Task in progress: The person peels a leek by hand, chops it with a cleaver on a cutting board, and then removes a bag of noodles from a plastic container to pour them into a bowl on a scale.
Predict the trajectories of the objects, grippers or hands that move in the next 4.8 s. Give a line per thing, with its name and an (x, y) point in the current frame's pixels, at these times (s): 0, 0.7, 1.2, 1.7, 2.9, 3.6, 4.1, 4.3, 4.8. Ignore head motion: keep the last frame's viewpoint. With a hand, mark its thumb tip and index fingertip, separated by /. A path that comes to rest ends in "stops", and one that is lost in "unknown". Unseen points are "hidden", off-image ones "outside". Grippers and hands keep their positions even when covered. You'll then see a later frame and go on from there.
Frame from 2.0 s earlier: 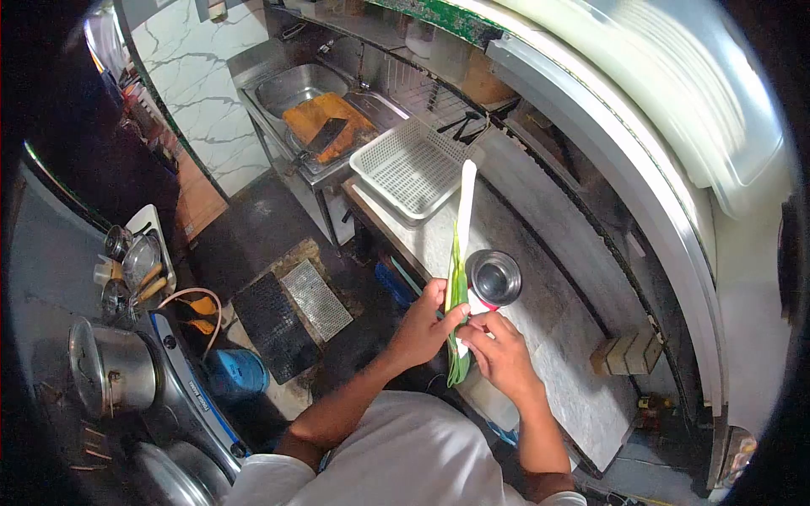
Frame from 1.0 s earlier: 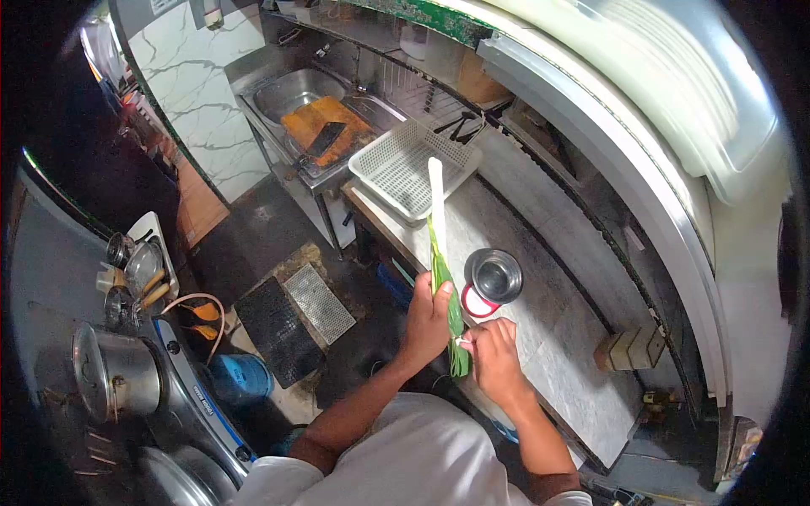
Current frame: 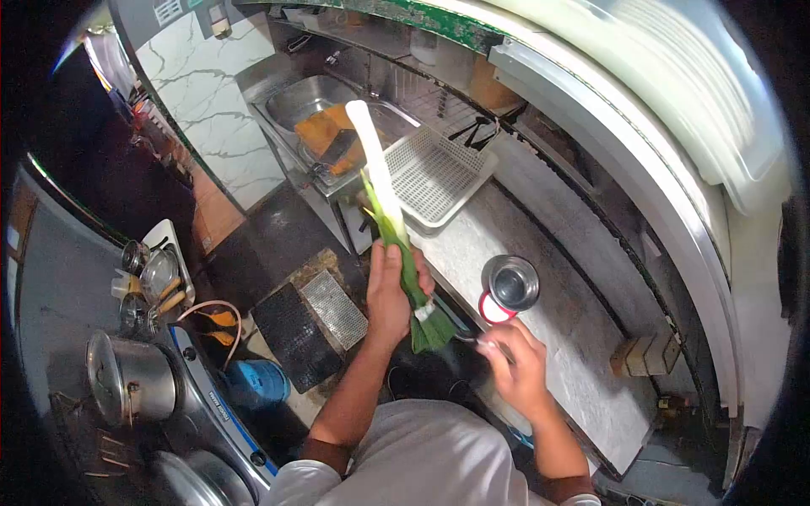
leek with green leaves: (394, 230) (415, 239) (436, 242) (428, 254) (255, 292) (227, 147) (273, 92) (291, 90) (307, 95)
dark-bladed cleaver: (335, 149) (335, 149) (335, 149) (335, 149) (335, 149) (335, 149) (335, 145) (333, 140) (306, 136)
thin plastic tape band: (424, 310) (446, 313) (478, 310) (458, 324) hidden hidden hidden hidden hidden
left hand: (392, 241)/(407, 241) (421, 242)/(428, 246) (448, 250)/(445, 249) (452, 262)/(443, 245) (260, 290)/(265, 285) (241, 148)/(239, 147) (280, 95)/(279, 95) (295, 91)/(295, 94) (311, 94)/(311, 97)
right hand: (486, 344)/(486, 335) (445, 320)/(454, 315) (480, 312)/(481, 309) (469, 317)/(468, 319) (349, 289)/(343, 285) (307, 157)/(320, 151) (314, 166)/(327, 148) (316, 156)/(334, 146) (293, 146)/(301, 147)

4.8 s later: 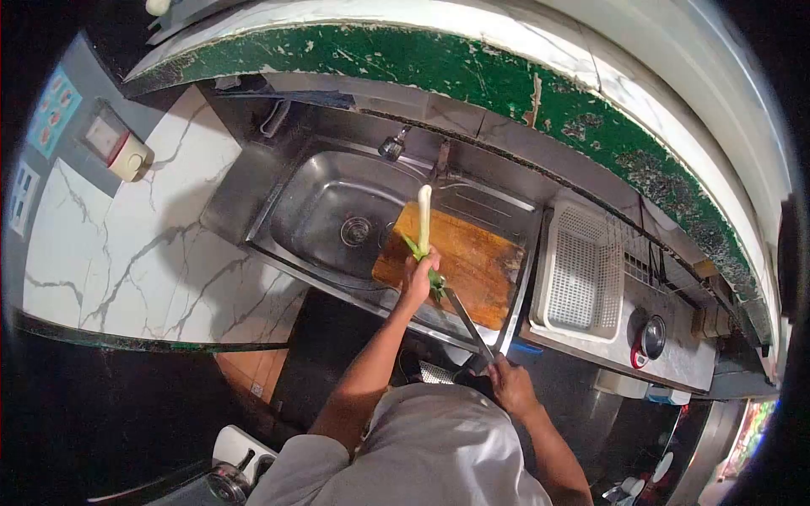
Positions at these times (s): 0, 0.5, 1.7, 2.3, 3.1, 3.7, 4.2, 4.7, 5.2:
leek with green leaves: (423, 250) (411, 241) (398, 243) (428, 254) (393, 251) (413, 255) (437, 261) stops
dark-bladed cleaver: (467, 324) (461, 314) (478, 268) stops
thin plastic tape band: hidden hidden (443, 299) (455, 310) (482, 297) (482, 289) hidden hidden hidden
left hand: (433, 251)/(433, 254) (421, 240)/(420, 241) (409, 238)/(412, 248) (433, 242)/(435, 257) (394, 233)/(401, 238) (419, 252)/(416, 248) (400, 301)/(397, 282) (325, 383)/(326, 381) (303, 309)/(308, 303)
right hand: (491, 365)/(496, 358) (479, 353)/(483, 342) (459, 303)/(467, 293) (453, 306)/(461, 317) (494, 290)/(492, 286) (484, 272)/(484, 286) (442, 267)/(439, 275) (188, 85)/(205, 67) (473, 315)/(478, 297)

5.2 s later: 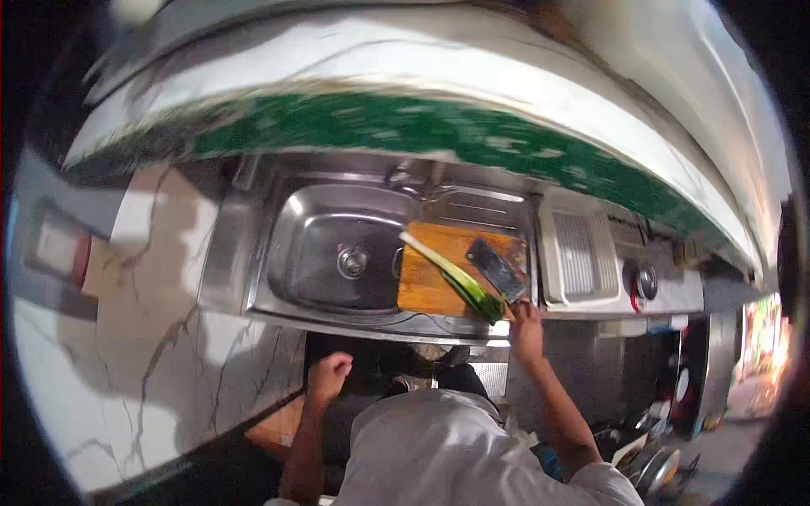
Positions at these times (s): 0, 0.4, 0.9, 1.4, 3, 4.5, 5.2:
leek with green leaves: (453, 275) (454, 278) (330, 263) (273, 289) (299, 281) (273, 289) (273, 288)
dark-bladed cleaver: (497, 272) (500, 274) (523, 279) stops
left hand: (348, 364)/(349, 356) (451, 269)/(464, 257) (350, 266)/(345, 267) (280, 304)/(277, 305) (312, 276)/(321, 282) (283, 276)/(291, 281) (281, 276)/(290, 282)
right hand: (515, 319)/(515, 302) (528, 314)/(533, 292) (521, 298)/(525, 278) (476, 274)/(476, 268) (366, 206)/(364, 205) (411, 237)/(418, 228) (445, 251)/(471, 237)

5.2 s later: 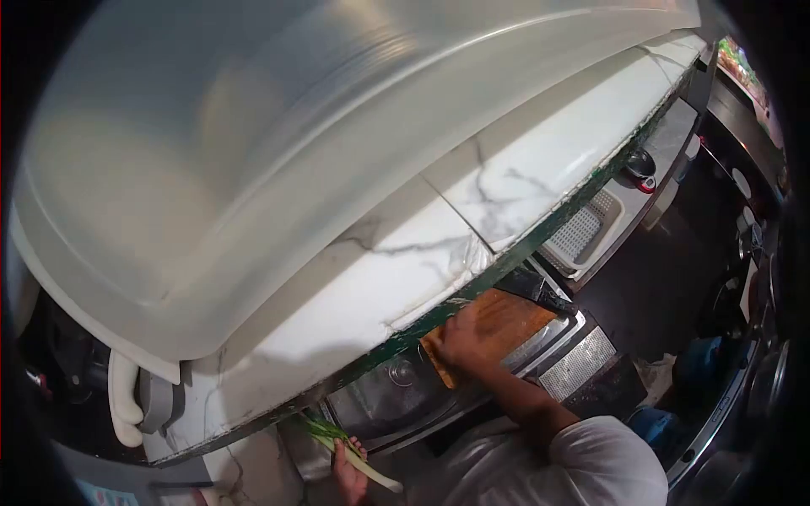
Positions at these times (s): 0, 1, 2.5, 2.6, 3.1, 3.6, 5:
leek with green leaves: (340, 445) (361, 425) (391, 411) (402, 401) (441, 370) (497, 337) hidden
clear plastic storage container: hidden hidden hidden hidden (665, 204) (665, 204) (681, 176)
translucent container lid with blue latches: hidden hidden hidden hidden (665, 199) (665, 199) (677, 180)
left hand: (335, 440)/(345, 437) (357, 420)/(361, 414) (399, 425)/(398, 417) (407, 427)/(402, 409) (448, 370)/(451, 366) (548, 352)/(536, 339) (710, 189)/(703, 187)
right hand: (441, 329)/(452, 301) (379, 353)/(381, 350) (420, 290)/(424, 286) (424, 269)/(429, 264) (438, 279)/(440, 266) (639, 399)/(638, 399) (689, 152)/(685, 155)

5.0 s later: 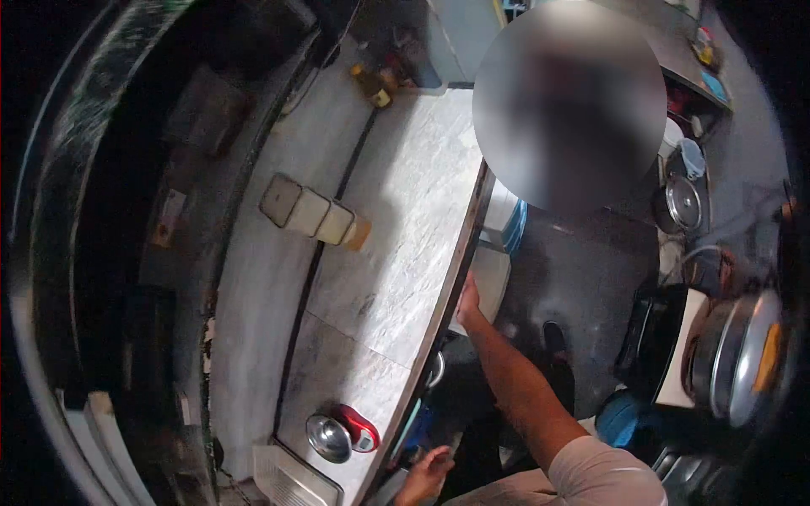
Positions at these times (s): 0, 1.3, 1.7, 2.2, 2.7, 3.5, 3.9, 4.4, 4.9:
clear plastic storage container: (485, 288) (492, 308) (501, 319) (503, 317) (504, 316) (506, 318) (513, 315) (555, 380) (389, 372)
translucent container lid with blue latches: (485, 283) (491, 309) (500, 319) (501, 318) (501, 319) (504, 320) (511, 314) (556, 371) (393, 337)
left hand: (452, 461)/(448, 446) (526, 344)/(516, 329) (542, 355)/(536, 326) (540, 350)/(533, 314) (538, 356)/(532, 325) (486, 350)/(485, 353) (510, 354)/(510, 359) (511, 435)/(511, 448) (361, 450)/(372, 452)
right hand: (472, 267)/(461, 284) (555, 271)/(543, 286) (568, 316)/(551, 325) (568, 315)/(560, 324) (567, 314)/(560, 303) (574, 295)/(562, 304) (549, 284)/(552, 265) (602, 366)/(610, 344) (410, 330)/(418, 306)

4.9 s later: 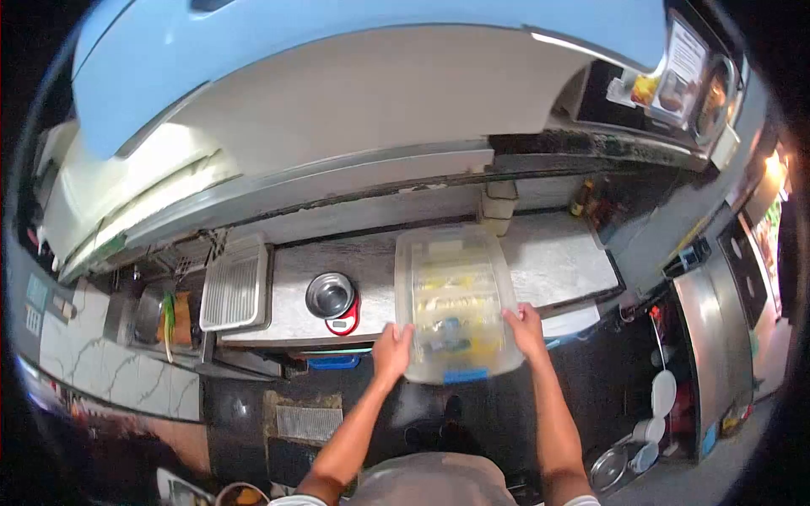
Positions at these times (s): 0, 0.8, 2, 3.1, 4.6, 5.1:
translucent container lid with blue latches: (456, 304) (438, 258) (427, 242) (422, 239) (376, 291) (376, 291)
yellow bag of noodles: hidden (440, 320) (432, 310) (437, 309) (235, 358) (222, 343)
left hand: (409, 323)/(400, 332) (377, 262)/(390, 263) (375, 246)/(392, 244) (369, 246)/(387, 240) (245, 364)/(264, 353) (253, 359)/(261, 346)
right hand: (505, 309)/(513, 306) (515, 268)/(514, 268) (484, 281)/(482, 276) (517, 288)/(511, 278) (305, 357)/(303, 335) (291, 369)/(294, 364)

